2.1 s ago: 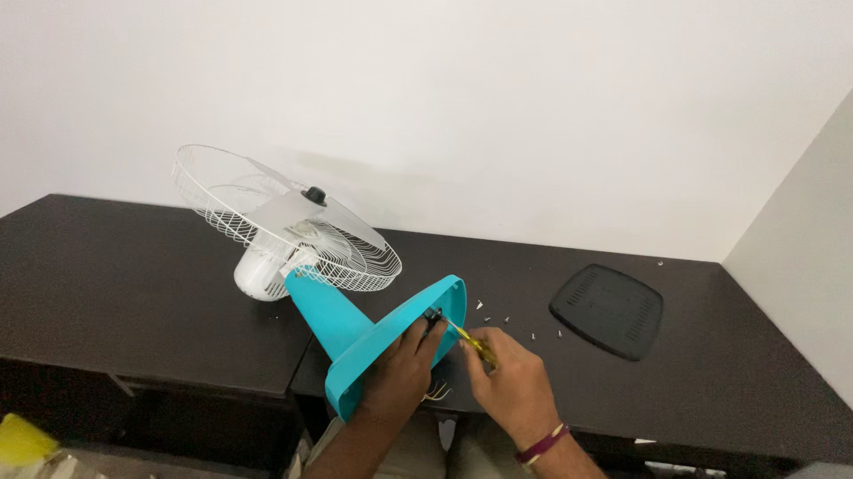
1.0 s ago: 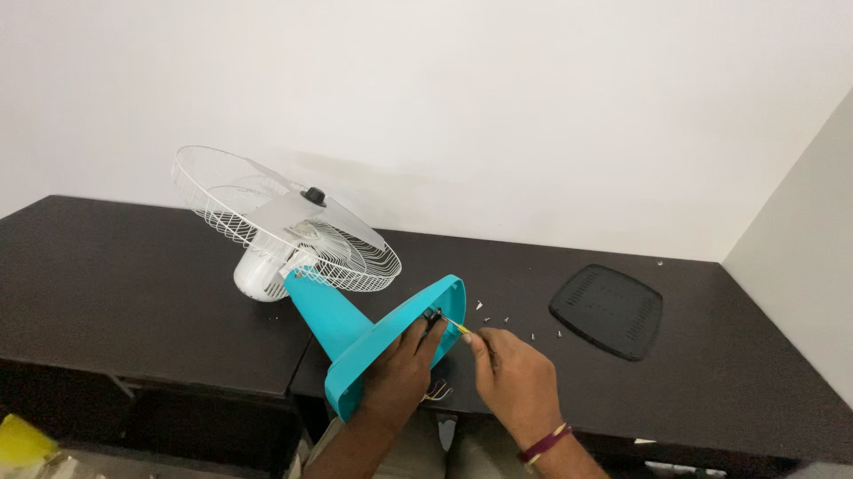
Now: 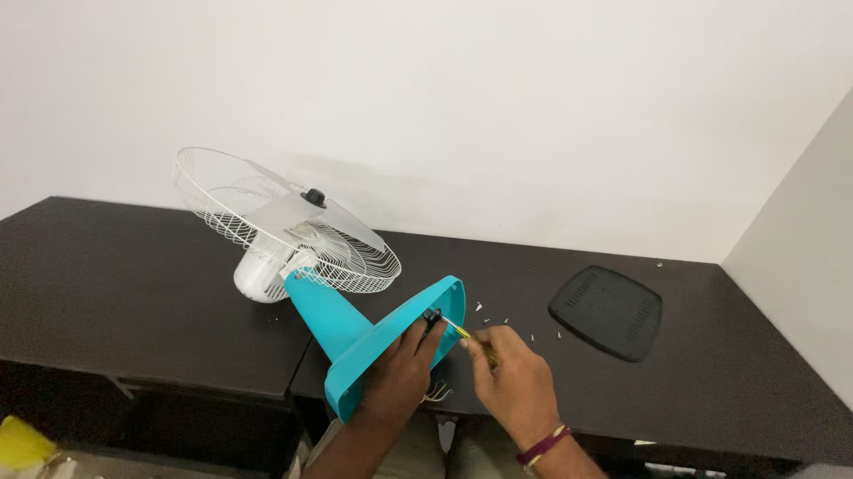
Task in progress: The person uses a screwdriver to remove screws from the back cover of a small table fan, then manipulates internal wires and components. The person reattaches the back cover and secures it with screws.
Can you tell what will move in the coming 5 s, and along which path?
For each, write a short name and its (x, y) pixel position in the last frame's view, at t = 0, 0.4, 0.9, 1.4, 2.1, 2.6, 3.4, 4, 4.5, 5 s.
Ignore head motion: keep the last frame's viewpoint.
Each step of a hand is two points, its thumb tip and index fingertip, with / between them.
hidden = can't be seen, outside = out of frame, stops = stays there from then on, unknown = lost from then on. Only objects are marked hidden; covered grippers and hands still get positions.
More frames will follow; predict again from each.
yellow-handled screwdriver: (471, 339) (471, 341) (470, 340) (470, 340) (466, 335) (470, 336) (464, 330) (474, 361) (468, 368) (468, 368)
right hand: (466, 345)/(478, 341) (463, 346)/(476, 339) (465, 349)/(478, 338) (464, 344)/(477, 334) (469, 339)/(478, 344) (467, 342)/(477, 338) (466, 332)/(472, 337) (471, 372)/(481, 363) (464, 377)/(475, 367) (460, 380)/(473, 370)

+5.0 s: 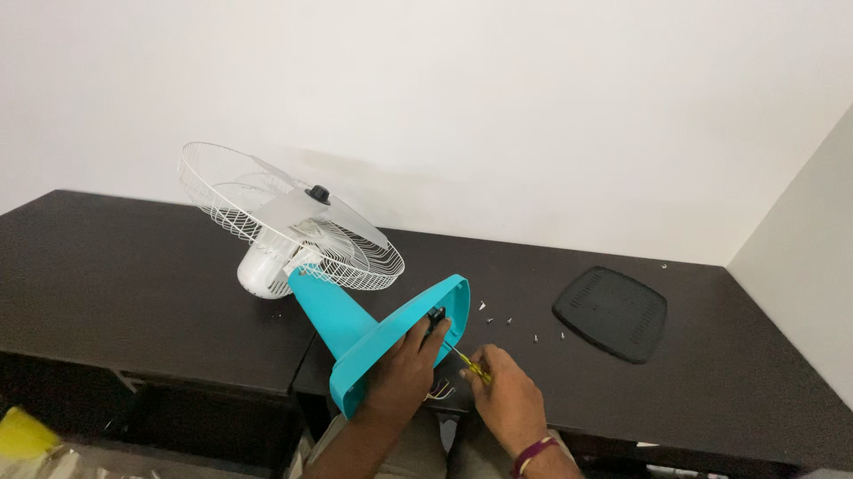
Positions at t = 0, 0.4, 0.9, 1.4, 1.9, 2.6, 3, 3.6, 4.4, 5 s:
right hand: (464, 378)/(476, 368) (464, 374)/(476, 366) (464, 374)/(476, 364) (464, 373)/(476, 363) (468, 368)/(478, 357) (468, 376)/(477, 372) (472, 359)/(477, 379) (470, 360)/(474, 372) (475, 353)/(472, 378) (465, 362)/(475, 363)

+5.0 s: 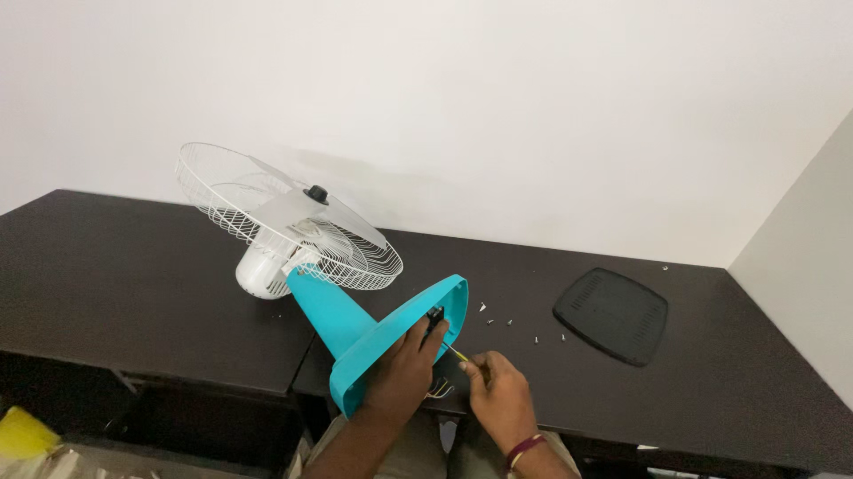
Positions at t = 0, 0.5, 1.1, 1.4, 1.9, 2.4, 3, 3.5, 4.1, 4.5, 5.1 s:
yellow-handled screwdriver: (465, 361) (467, 368) (469, 365) (469, 364) (464, 358) (467, 364) (465, 359) (467, 359) (463, 357) (476, 353) (471, 334)
left hand: (426, 352)/(441, 323) (426, 353)/(446, 320) (455, 354)/(419, 328) (445, 341)/(440, 352) (435, 340)/(441, 345) (437, 338)/(441, 350) (434, 340)/(437, 350) (433, 339)/(438, 348) (435, 342)/(439, 353) (438, 339)/(438, 356) (438, 323)/(431, 345)
right hand: (465, 364)/(475, 365) (458, 370)/(474, 371) (466, 368)/(476, 369) (465, 369)/(475, 371) (468, 359)/(471, 371) (466, 371)/(481, 371) (468, 362)/(470, 369) (470, 359)/(475, 368) (469, 352)/(466, 382) (472, 360)/(483, 355) (467, 338)/(478, 330)

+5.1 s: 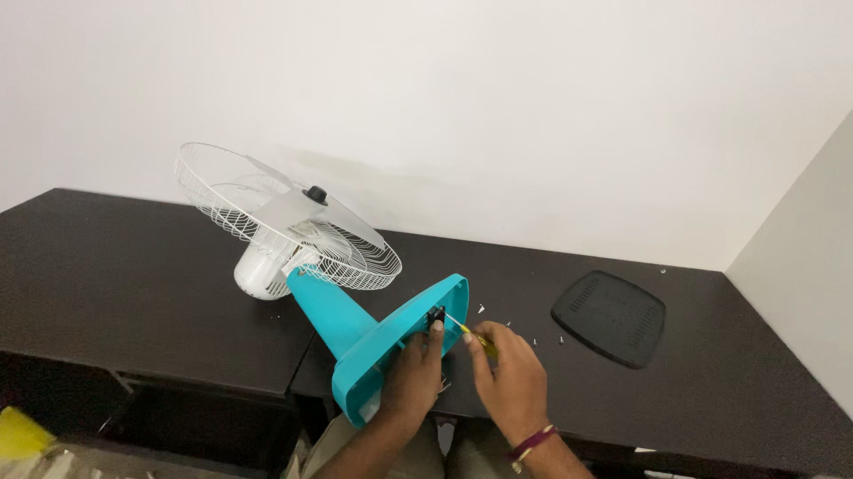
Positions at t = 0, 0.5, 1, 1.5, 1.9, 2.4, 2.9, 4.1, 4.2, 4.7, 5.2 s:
yellow-handled screwdriver: (472, 335) (470, 333) (467, 328) (467, 324) (467, 323) (467, 323) (475, 347) (467, 361) stops
right hand: (468, 339)/(478, 332) (465, 341)/(476, 335) (468, 336)/(474, 328) (465, 330)/(473, 328) (467, 328)/(473, 326) (468, 328)/(474, 327) (475, 359)/(479, 345) (465, 373)/(470, 356) (463, 372)/(471, 359) (463, 366)/(466, 356) (460, 362)/(465, 356)

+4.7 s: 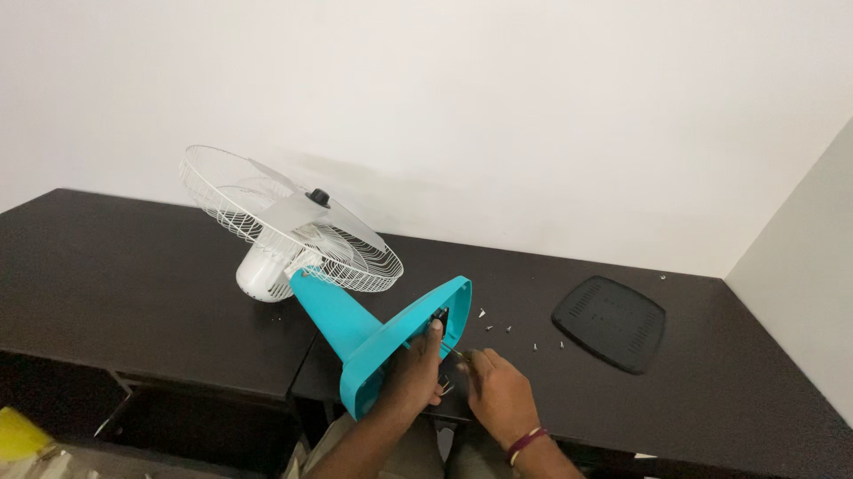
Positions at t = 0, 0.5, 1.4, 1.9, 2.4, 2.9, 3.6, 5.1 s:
yellow-handled screwdriver: (464, 359) (464, 361) (430, 410) (471, 363) (478, 382) (521, 358) (504, 371) (498, 351)
white cylindrical capacitor with wires: hidden hidden hidden (444, 391) (469, 375) (506, 384) (491, 384) (488, 384)
left hand: (434, 321)/(433, 346) (435, 321)/(434, 344) (408, 401)/(419, 378) (435, 392)/(415, 379) (446, 356)/(460, 367) (460, 371)/(452, 354) (460, 367)/(455, 357) (456, 367)/(462, 358)
right hand: (465, 369)/(469, 360) (462, 365)/(467, 359) (424, 417)/(427, 399) (464, 368)/(471, 365) (459, 393)/(465, 364) (514, 357)/(495, 369) (490, 371)/(490, 369) (485, 356)/(481, 354)

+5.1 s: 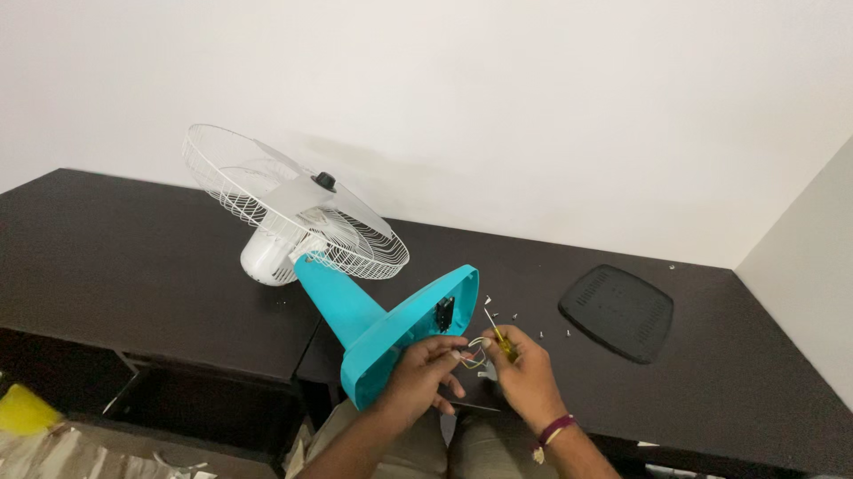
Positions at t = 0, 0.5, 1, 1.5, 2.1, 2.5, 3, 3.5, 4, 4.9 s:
yellow-handled screwdriver: (500, 338) (491, 346) (497, 343) (497, 342) (487, 345) (484, 346) (495, 341) (488, 354) (505, 336) (507, 341)
white cylindrical capacitor with wires: (489, 370) (478, 366) (474, 369) (475, 370) (474, 384) (472, 380) (481, 372) (477, 378) (483, 360) (489, 360)
left hand: (457, 353)/(464, 344) (463, 363)/(464, 348) (465, 362)/(465, 347) (461, 361)/(464, 342) (456, 345)/(459, 341) (452, 342)/(458, 338) (450, 346)/(452, 334) (446, 348)/(452, 335) (460, 365)/(464, 344) (473, 371)/(469, 351)
right hand: (487, 343)/(483, 340) (478, 351)/(469, 343) (480, 350)/(476, 346) (483, 347)/(476, 339) (471, 354)/(467, 357) (470, 350)/(466, 353) (480, 347)/(475, 338) (471, 365)/(475, 361) (503, 334)/(490, 340) (502, 327)/(496, 343)

